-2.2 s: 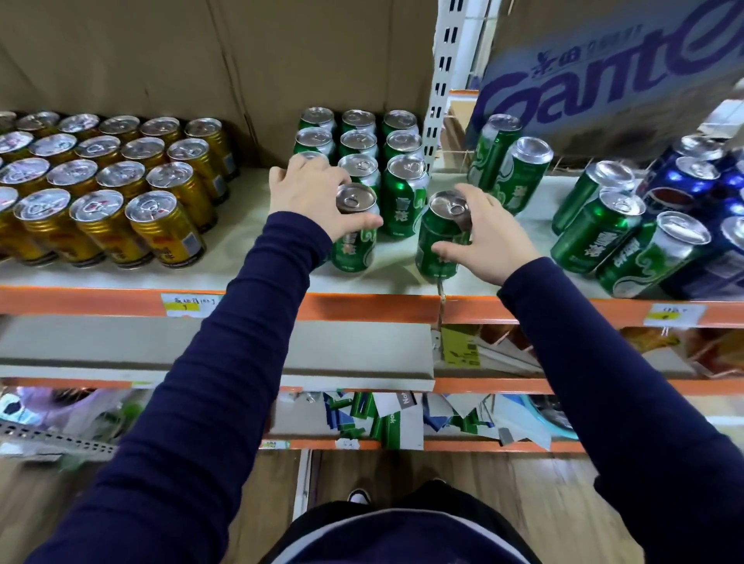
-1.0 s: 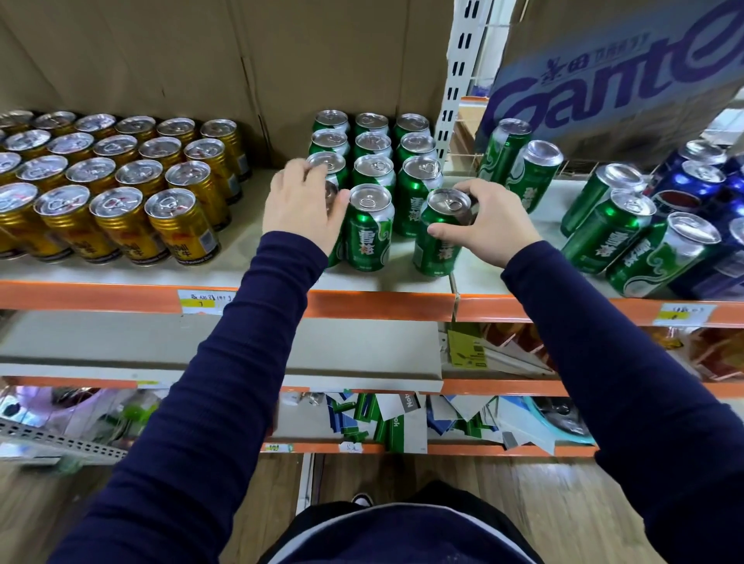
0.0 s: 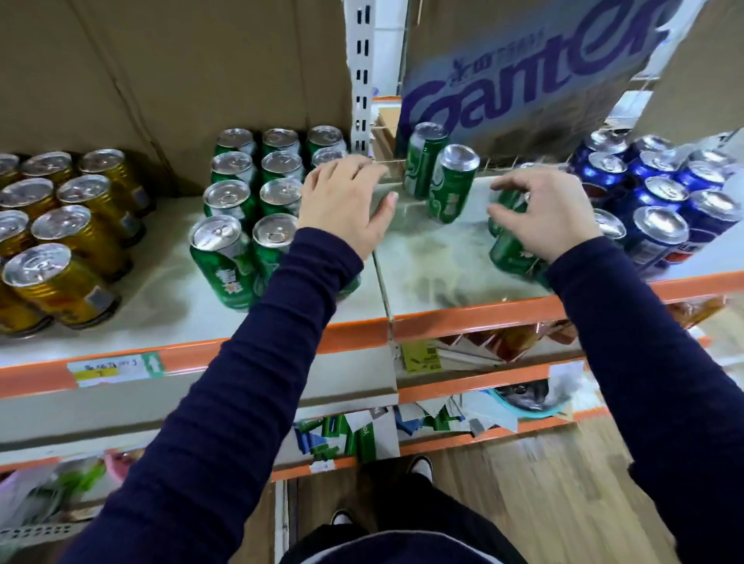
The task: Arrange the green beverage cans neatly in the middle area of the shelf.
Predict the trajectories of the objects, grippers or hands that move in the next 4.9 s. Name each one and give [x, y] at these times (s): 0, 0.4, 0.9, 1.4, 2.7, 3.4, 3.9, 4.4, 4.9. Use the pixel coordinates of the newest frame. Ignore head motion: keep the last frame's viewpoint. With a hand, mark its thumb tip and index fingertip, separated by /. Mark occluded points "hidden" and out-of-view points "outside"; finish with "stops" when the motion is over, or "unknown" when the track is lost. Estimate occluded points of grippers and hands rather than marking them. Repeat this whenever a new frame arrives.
green Sprite can: [423, 159] [430, 154] [432, 160] [417, 173] [368, 174] [389, 167] [384, 111] [131, 72] [137, 196]
green Sprite can: [452, 183] [458, 176] [476, 175] [469, 179] [429, 177] [434, 184] [435, 154] [267, 61] [188, 162]
left hand: [394, 190]/[385, 170] [413, 139]/[416, 120] [451, 147]/[420, 131] [431, 167]/[435, 146] [385, 162]/[364, 143] [398, 161]/[383, 136] [394, 112]/[378, 79] [145, 66]/[116, 35] [153, 205]/[146, 158]
right hand: [494, 203]/[496, 186] [463, 163]/[469, 138] [484, 176]/[475, 144] [483, 190]/[466, 157] [424, 177]/[422, 146] [436, 185]/[430, 151] [429, 150]/[426, 123] [246, 52]/[251, 11] [181, 166]/[189, 142]

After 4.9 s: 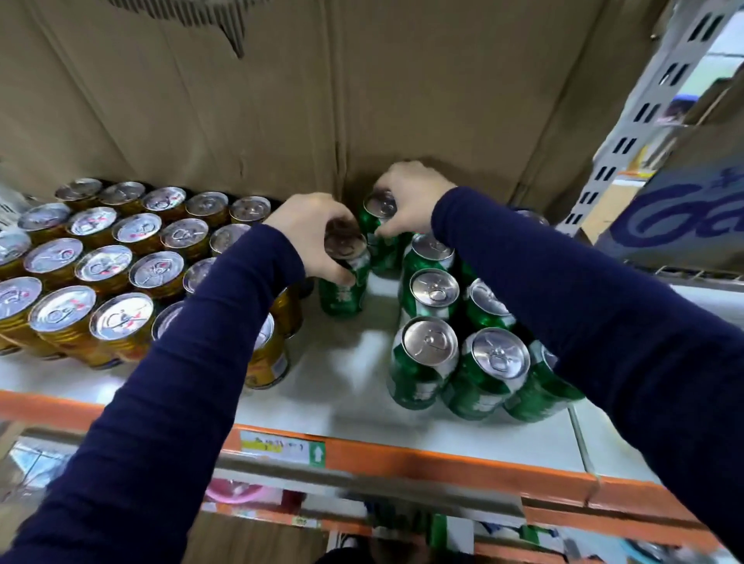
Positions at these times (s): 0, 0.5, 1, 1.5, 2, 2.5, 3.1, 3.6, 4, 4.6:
green Sprite can: [344, 270] [367, 267] [377, 267] [379, 251] stops
green Sprite can: [382, 230] [380, 210] stops
green Sprite can: outside outside outside outside outside outside outside [469, 236] [344, 332] [326, 361]
green Sprite can: outside outside outside outside outside outside outside [682, 259] [419, 243] [365, 296]
left hand: [356, 282]/[354, 228] [381, 274]/[365, 228] [376, 276]/[388, 225] [610, 274]/[627, 250] outside outside outside/[735, 333] [516, 233]/[449, 158] [369, 350]/[343, 276] [339, 387]/[324, 317]
right hand: [378, 235]/[388, 210] [422, 204]/[422, 181] [490, 235]/[486, 219] [705, 316]/[703, 294] outside outside outside [686, 230]/[703, 193] [407, 228]/[430, 190] [352, 313]/[372, 257]

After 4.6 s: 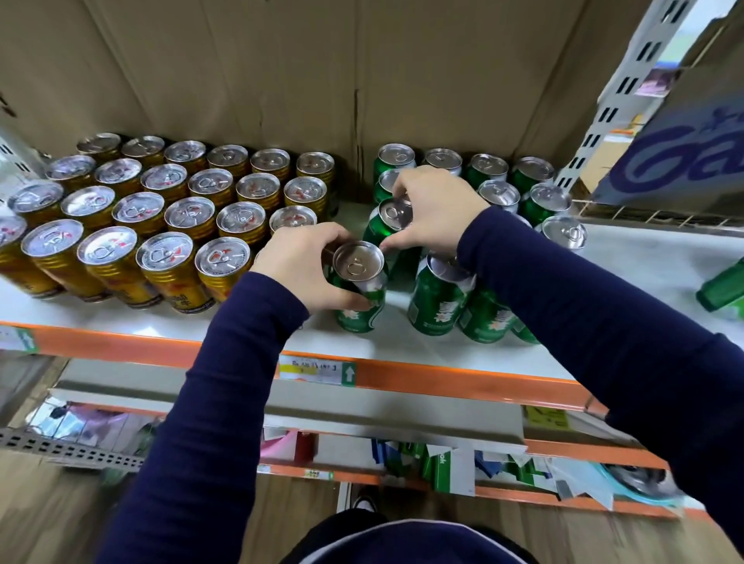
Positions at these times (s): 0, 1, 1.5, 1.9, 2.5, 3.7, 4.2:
green Sprite can: [358, 286] [388, 281] stops
green Sprite can: [723, 287] [723, 287] [723, 287] [723, 287] outside [701, 280] [556, 209]
left hand: [373, 304]/[355, 247] [403, 299]/[383, 246] [428, 281]/[391, 237] [564, 271]/[541, 254] [615, 263]/[589, 248] [635, 341]/[608, 324] [624, 344]/[598, 337]
right hand: [379, 245]/[395, 195] [477, 223]/[477, 214] [493, 249]/[492, 233] [653, 262]/[649, 250] outside [714, 292]/[711, 258] [568, 235]/[574, 195]

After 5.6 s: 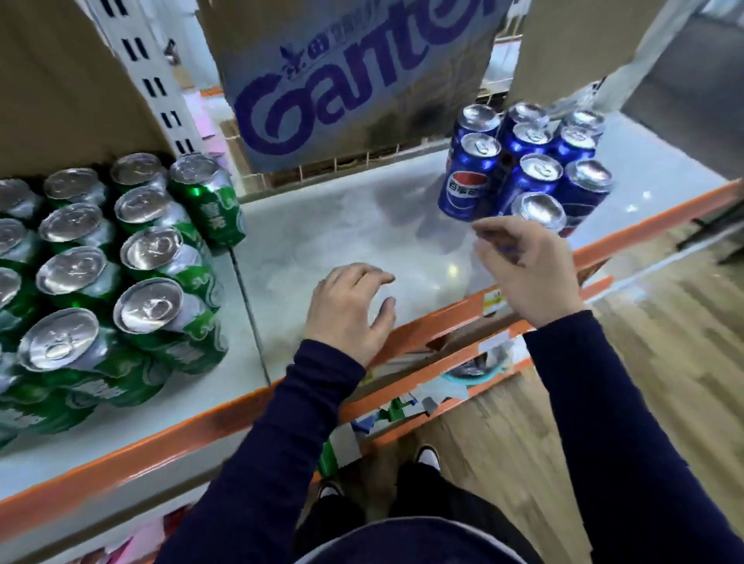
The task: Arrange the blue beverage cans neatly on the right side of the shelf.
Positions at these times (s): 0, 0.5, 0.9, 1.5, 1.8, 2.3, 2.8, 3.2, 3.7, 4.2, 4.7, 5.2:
blue Pepsi can: [537, 217] [507, 227] [476, 234] [361, 252] [356, 253] [341, 256] [335, 247] [326, 254] [317, 254] [306, 170] [308, 162] [314, 162]
blue Pepsi can: [581, 194] [581, 194] [583, 204] [457, 224] [410, 217] [410, 214] [408, 212] [377, 232] [377, 207] [370, 183] [372, 177] [377, 172]
left hand: [390, 298]/[388, 284] [567, 238]/[528, 192] [544, 224]/[498, 193] [421, 236]/[360, 216] [404, 282]/[349, 230] [352, 287]/[328, 234] [367, 247]/[347, 195] [345, 264]/[329, 199] [334, 265]/[318, 200] [323, 166]/[296, 136] [335, 152]/[279, 126] [334, 159]/[290, 126]
right hand: [479, 244]/[471, 227] [596, 204]/[607, 174] [565, 207]/[583, 164] [445, 233]/[437, 179] [402, 217]/[398, 170] [406, 205]/[406, 161] [406, 207]/[401, 169] [391, 255]/[374, 208] [366, 219]/[370, 166] [363, 191]/[364, 143] [369, 192]/[366, 139] [375, 182]/[373, 131]

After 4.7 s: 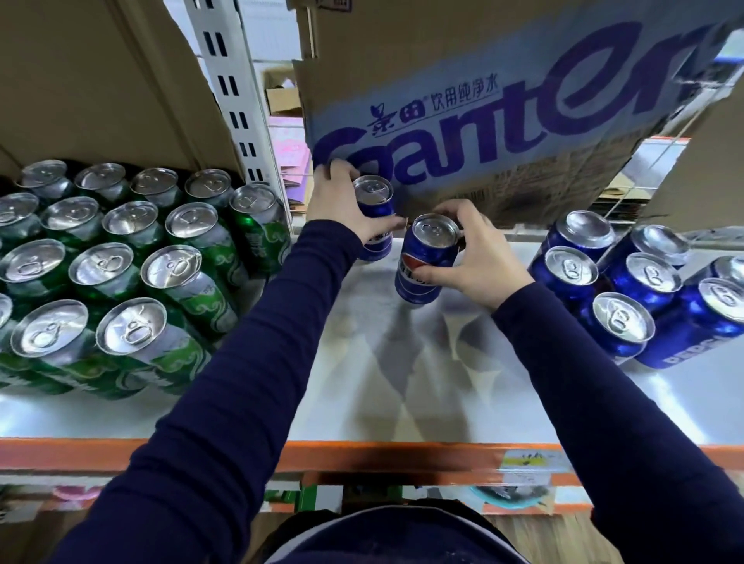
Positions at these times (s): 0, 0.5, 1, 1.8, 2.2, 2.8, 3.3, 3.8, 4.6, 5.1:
blue Pepsi can: [372, 217] [378, 219] [380, 220] [381, 202] stops
blue Pepsi can: [427, 258] [435, 254] [427, 221] [435, 208] stops
blue Pepsi can: [565, 274] [565, 274] [565, 274] [565, 274] [565, 274] [562, 296] [510, 330] [455, 325] [380, 256] [381, 256]
blue Pepsi can: [616, 326] [616, 326] [616, 326] [616, 326] [590, 336] [624, 361] [623, 360] [593, 365] [501, 322] [442, 267]
left hand: [399, 219]/[353, 176] [395, 225]/[365, 179] [392, 222]/[364, 173] [401, 302]/[395, 274] [457, 370]/[456, 345] [604, 298]/[561, 245] [562, 319]/[504, 278] [497, 314]/[443, 278] [407, 255]/[366, 224] [390, 264]/[356, 225]
right hand: [416, 274]/[435, 215] [427, 265]/[449, 208] [423, 228]/[445, 182] [481, 313]/[481, 291] [577, 340]/[644, 320] [674, 397]/[637, 320] [642, 388]/[646, 325] [590, 386]/[575, 325] [504, 342]/[495, 279] [432, 275]/[452, 213]

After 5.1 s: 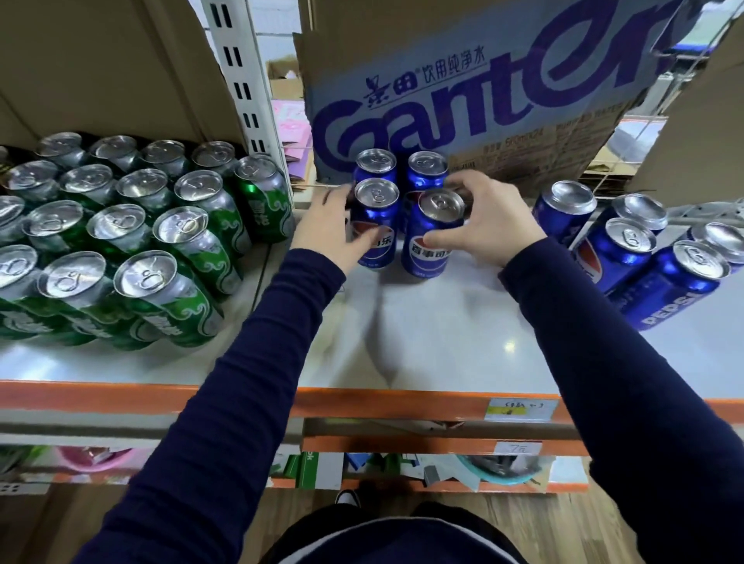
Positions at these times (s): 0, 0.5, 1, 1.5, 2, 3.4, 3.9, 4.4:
blue Pepsi can: [613, 251] [613, 251] [613, 251] [613, 251] [599, 266] [379, 260] [375, 262] [372, 261]
blue Pepsi can: [671, 285] [671, 285] [671, 285] [671, 285] [687, 304] [469, 276] [453, 287] [434, 265]
left hand: [384, 229]/[352, 193] [356, 321]/[348, 309] [373, 316]/[369, 299] [589, 271]/[574, 240] [637, 262]/[596, 226] [412, 245]/[369, 225] [407, 249]/[369, 226] [332, 325]/[315, 307]
right hand: [422, 236]/[442, 180] [416, 230]/[445, 179] [458, 276]/[463, 250] [681, 274]/[725, 251] [729, 309]/[738, 279] [466, 290]/[471, 226] [439, 292]/[462, 234] [427, 275]/[452, 222]

